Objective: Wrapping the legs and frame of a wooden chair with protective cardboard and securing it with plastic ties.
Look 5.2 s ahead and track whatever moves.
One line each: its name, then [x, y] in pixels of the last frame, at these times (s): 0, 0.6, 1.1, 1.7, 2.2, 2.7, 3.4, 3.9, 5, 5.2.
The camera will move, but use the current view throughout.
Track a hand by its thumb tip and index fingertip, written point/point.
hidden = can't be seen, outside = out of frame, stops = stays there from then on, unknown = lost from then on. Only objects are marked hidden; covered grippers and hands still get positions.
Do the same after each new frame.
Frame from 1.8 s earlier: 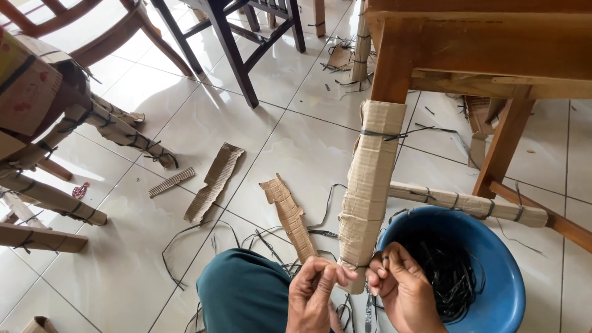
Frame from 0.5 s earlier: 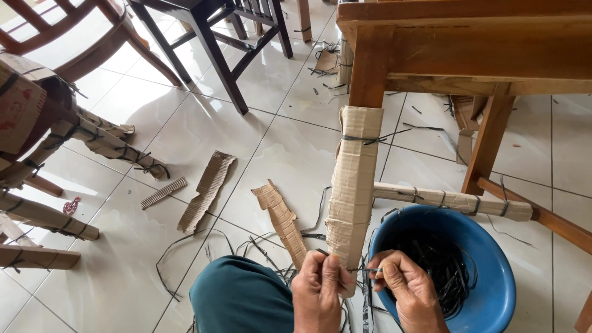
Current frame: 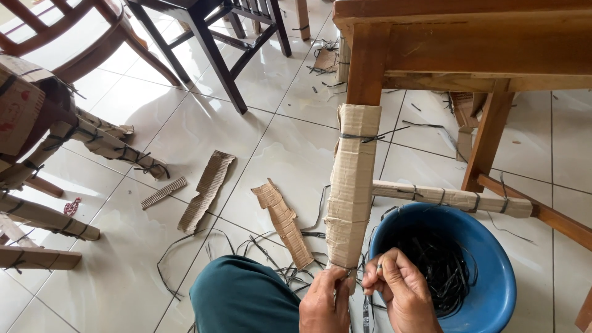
black plastic tie: [352, 269] [342, 273] [336, 273] [348, 266] [343, 268] [350, 268] [340, 272] [336, 272] [334, 267] [333, 267]
left hand: [345, 284]/[345, 274] [340, 285]/[340, 281] [330, 283]/[328, 281] [345, 280]/[345, 278] [336, 278]/[338, 278] [332, 279]/[336, 274] [335, 282]/[335, 282] [338, 283]/[338, 284] [333, 277]/[332, 274] [331, 281]/[325, 266]
right hand: [386, 261]/[379, 273] [353, 282]/[360, 284] [343, 288]/[345, 302] [386, 274]/[394, 287] [384, 285]/[374, 302] [373, 256]/[372, 260] [356, 294]/[344, 276] [349, 297]/[343, 269] [347, 303]/[338, 268] [350, 295]/[339, 271]

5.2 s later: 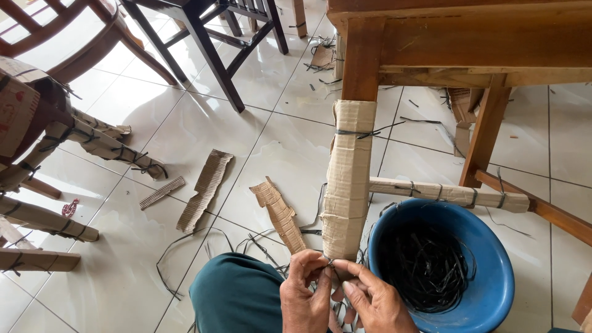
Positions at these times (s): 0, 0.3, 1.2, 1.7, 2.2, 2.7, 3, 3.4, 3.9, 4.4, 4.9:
black plastic tie: [330, 262] [332, 264] [337, 263] [341, 256] stops
black plastic tie: hidden hidden hidden hidden hidden hidden hidden hidden hidden [438, 211] [434, 174]
left hand: [328, 276]/[322, 260] [327, 279]/[320, 256] [317, 271]/[309, 257] [322, 245]/[309, 224] [373, 197]/[356, 177] [363, 191]/[358, 175] [347, 181]/[352, 184] [349, 183]/[350, 188] [353, 183]/[351, 186] [343, 178]/[349, 172] [316, 168]/[318, 169]
right hand: [347, 289]/[337, 265] [342, 281]/[338, 262] [363, 271]/[360, 266] [372, 256]/[377, 234] [335, 240]/[352, 187] [344, 219]/[365, 176] [403, 215]/[389, 226] [410, 250]/[405, 251] [410, 260]/[408, 266] [472, 222]/[455, 216] [455, 201]/[433, 186]

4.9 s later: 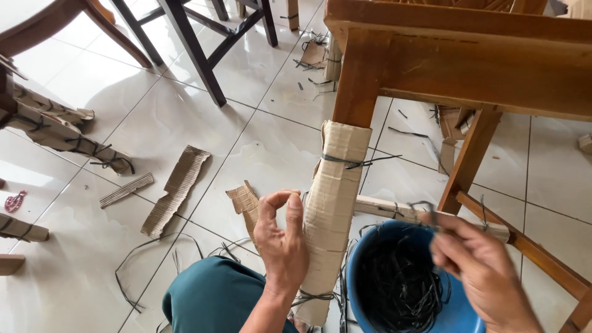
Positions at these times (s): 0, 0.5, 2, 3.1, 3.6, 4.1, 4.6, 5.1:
black plastic tie: [422, 208] [305, 198] [371, 256] [373, 255] [368, 240] [345, 239] [333, 237] [326, 240]
left hand: [296, 199]/[298, 197] [323, 202]/[330, 208] [365, 259]/[370, 254] [339, 241]/[339, 242] [335, 242]/[339, 240] [338, 239]/[338, 240] [338, 230]/[331, 232] [318, 220]/[316, 211]
right hand: [442, 241]/[420, 221] [331, 226]/[327, 238] [390, 268]/[391, 223] [445, 270]/[431, 274] [469, 254]/[456, 256] [349, 253]/[353, 213] [338, 254]/[341, 246] [342, 261]/[334, 241]

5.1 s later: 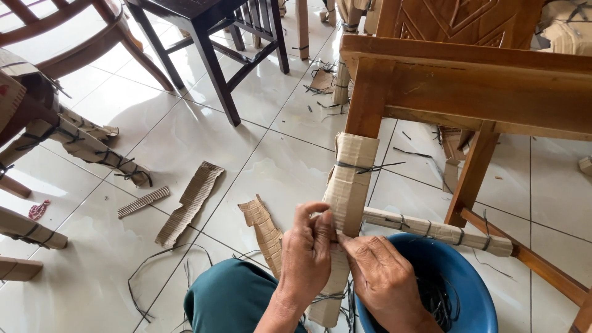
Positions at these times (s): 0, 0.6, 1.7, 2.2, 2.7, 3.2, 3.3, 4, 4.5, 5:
black plastic tie: [336, 237] [343, 235] [336, 235] [350, 231] [362, 245] [343, 242] [345, 244] [353, 240] [354, 237] [357, 241]
left hand: [329, 219]/[327, 211] [355, 258]/[344, 241] [307, 221]/[313, 235] [313, 225]/[317, 240] [347, 243]/[349, 243] [319, 231]/[314, 259] [328, 239]/[314, 261] [337, 247]/[341, 256] [339, 241]/[344, 241] [361, 258]/[364, 251]
right hand: [349, 258]/[343, 238] [355, 244]/[353, 252] [386, 246]/[379, 271] [407, 211]/[400, 228] [430, 240]/[414, 252] [411, 237]/[406, 250] [384, 241]/[382, 251] [373, 243]/[366, 235] [387, 264]/[371, 269] [365, 271]/[358, 235]

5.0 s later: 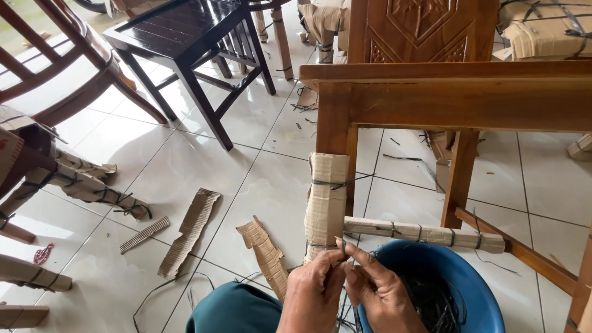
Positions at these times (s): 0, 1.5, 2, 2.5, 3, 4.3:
left hand: [344, 268]/[346, 260] [337, 266]/[336, 261] [335, 271]/[323, 250] [333, 271]/[322, 247] [309, 260]/[300, 246] [304, 232]/[315, 244]
right hand: [352, 280]/[342, 245] [347, 269]/[347, 261] [352, 267]/[344, 257] [350, 269]/[341, 257] [368, 249]/[365, 245] [371, 236]/[364, 229]

